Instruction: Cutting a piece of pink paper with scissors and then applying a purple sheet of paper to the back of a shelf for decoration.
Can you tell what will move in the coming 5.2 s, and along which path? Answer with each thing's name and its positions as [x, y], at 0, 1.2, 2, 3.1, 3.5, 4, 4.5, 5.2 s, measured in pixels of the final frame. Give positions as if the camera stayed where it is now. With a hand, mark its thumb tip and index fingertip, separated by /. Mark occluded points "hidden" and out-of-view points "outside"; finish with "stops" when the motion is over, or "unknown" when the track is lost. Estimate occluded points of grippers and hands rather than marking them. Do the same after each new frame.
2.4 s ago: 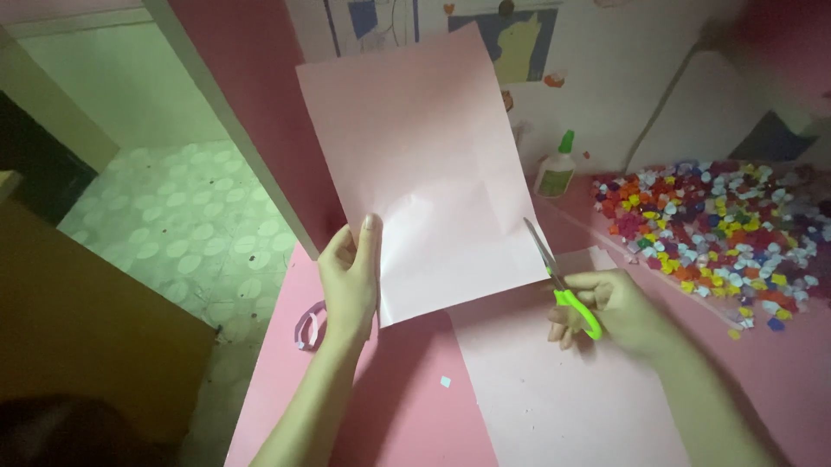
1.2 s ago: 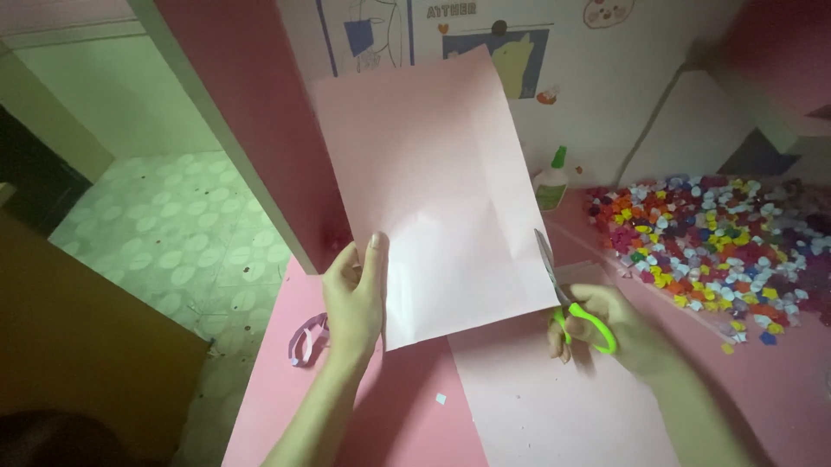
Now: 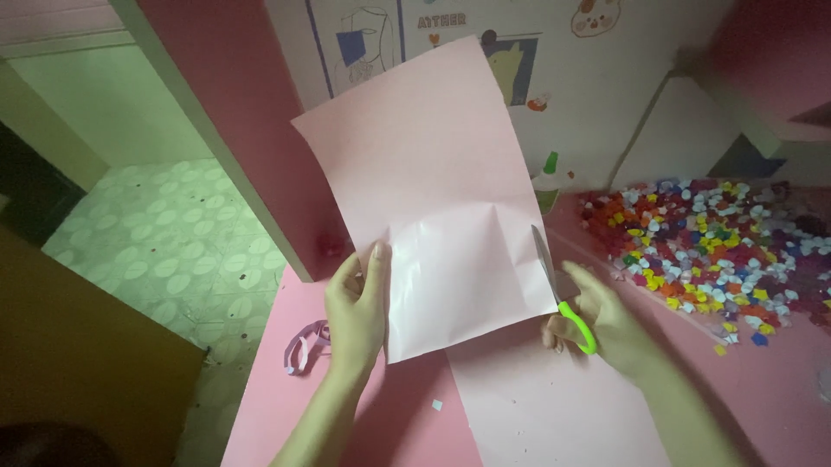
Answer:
pink paper sheet: [435, 205] [440, 263] [441, 273] [443, 240] [448, 226] [455, 226] [461, 232] [462, 230]
left hand: [381, 251]/[383, 264] [376, 290]/[357, 292] [383, 276]/[388, 281] [384, 248]/[364, 292] [396, 257]/[364, 300] [406, 256]/[386, 298] [410, 257]/[422, 275] [402, 269]/[413, 260]
right hand: [547, 325]/[558, 263] [562, 289]/[542, 314] [529, 321]/[535, 317] [544, 321]/[539, 306] [553, 318]/[539, 307] [568, 320]/[566, 289] [558, 309]/[545, 289] [537, 309]/[543, 309]

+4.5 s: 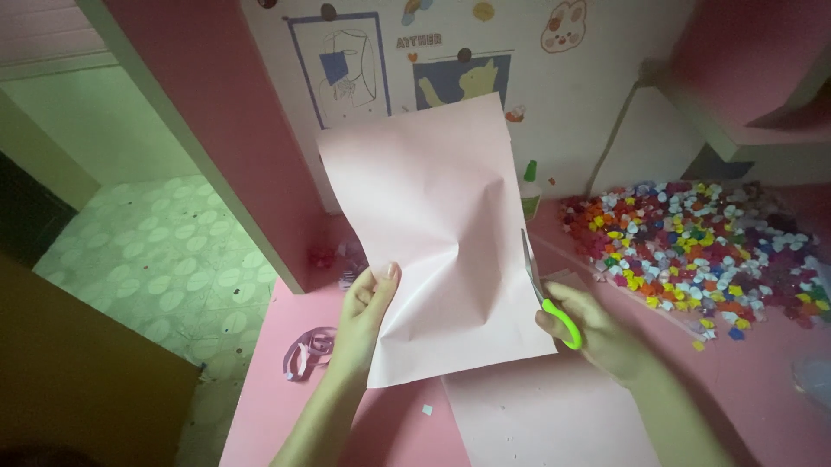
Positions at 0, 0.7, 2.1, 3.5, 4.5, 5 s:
pink paper sheet: [441, 240] [446, 238] [444, 243] [463, 263] [484, 282] [480, 272]
green-handled scissors: [545, 298] [543, 298] [543, 292] [557, 297] [572, 284] [567, 283]
left hand: [393, 265]/[405, 282] [388, 278]/[399, 269] [378, 275]/[387, 266] [398, 269]/[402, 292] [415, 275]/[421, 296] [411, 274]/[426, 287]
right hand: [539, 311]/[528, 292] [518, 311]/[524, 312] [523, 311]/[520, 298] [552, 314]/[530, 295] [558, 295]/[543, 277] [550, 297]/[539, 290]

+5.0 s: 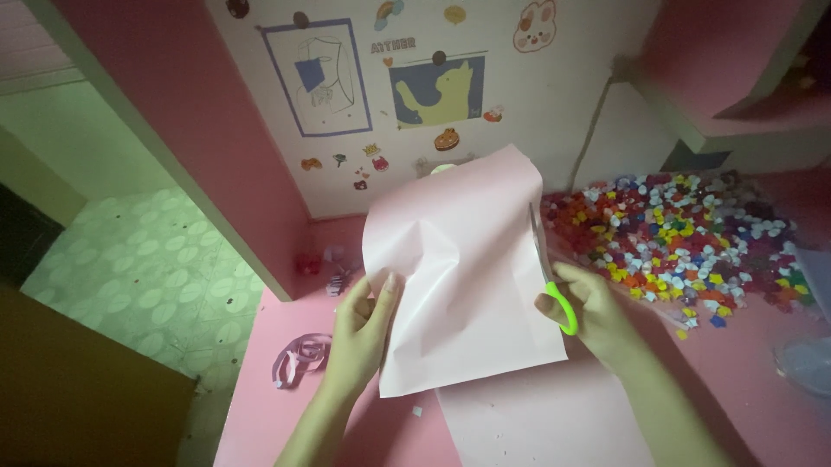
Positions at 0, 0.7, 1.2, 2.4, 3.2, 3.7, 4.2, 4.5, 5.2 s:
pink paper sheet: [462, 272] [458, 270] [458, 270] [459, 264] [421, 272] [435, 292] [450, 308] stops
green-handled scissors: [549, 279] [547, 279] [546, 278] [545, 276] [528, 298] [532, 305] [535, 298] stops
left hand: [394, 277]/[410, 289] [393, 277]/[409, 287] [394, 276]/[411, 286] [394, 277]/[406, 295] [363, 268]/[348, 247] [372, 272]/[365, 244] [390, 279]/[384, 251] stops
right hand: [533, 294]/[523, 287] [531, 295]/[524, 288] [528, 295]/[523, 288] [524, 296]/[529, 295] [509, 330]/[507, 302] [526, 309]/[511, 286] [523, 310]/[542, 275] [525, 306]/[544, 275] [518, 307]/[532, 281]

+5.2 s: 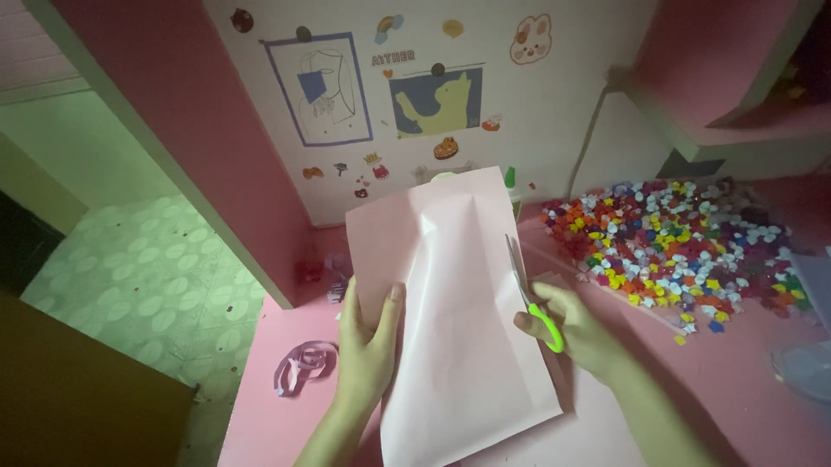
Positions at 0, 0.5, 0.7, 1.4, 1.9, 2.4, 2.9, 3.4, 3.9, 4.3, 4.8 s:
pink paper sheet: [452, 315] [453, 316] [452, 316] [455, 316] [454, 317] [471, 332] [474, 333] [475, 333] [476, 337] [485, 341] [485, 341]
green-handled scissors: [531, 301] [529, 300] [528, 300] [527, 299] [532, 300] [542, 293] [541, 291] [541, 291] [551, 288] stops
narrow pink paper strip: hidden hidden hidden hidden hidden hidden [569, 361] [572, 358] [570, 345] [575, 339] [575, 336]
left hand: [393, 288]/[389, 260] [395, 290]/[390, 259] [395, 290]/[391, 259] [395, 290]/[392, 262] [399, 294]/[396, 266] [414, 302]/[406, 269] [414, 301]/[409, 267] [415, 301]/[410, 268] [422, 306]/[418, 275] [431, 314]/[427, 283] [433, 314]/[430, 280]
right hand: [517, 313]/[530, 287] [505, 320]/[520, 321] [503, 320]/[540, 321] [503, 324]/[548, 320] [508, 319]/[535, 316] [522, 309]/[527, 308] [515, 309]/[531, 311] [513, 311]/[527, 311] [525, 302]/[568, 312] [528, 294]/[567, 307] [521, 294]/[569, 307]

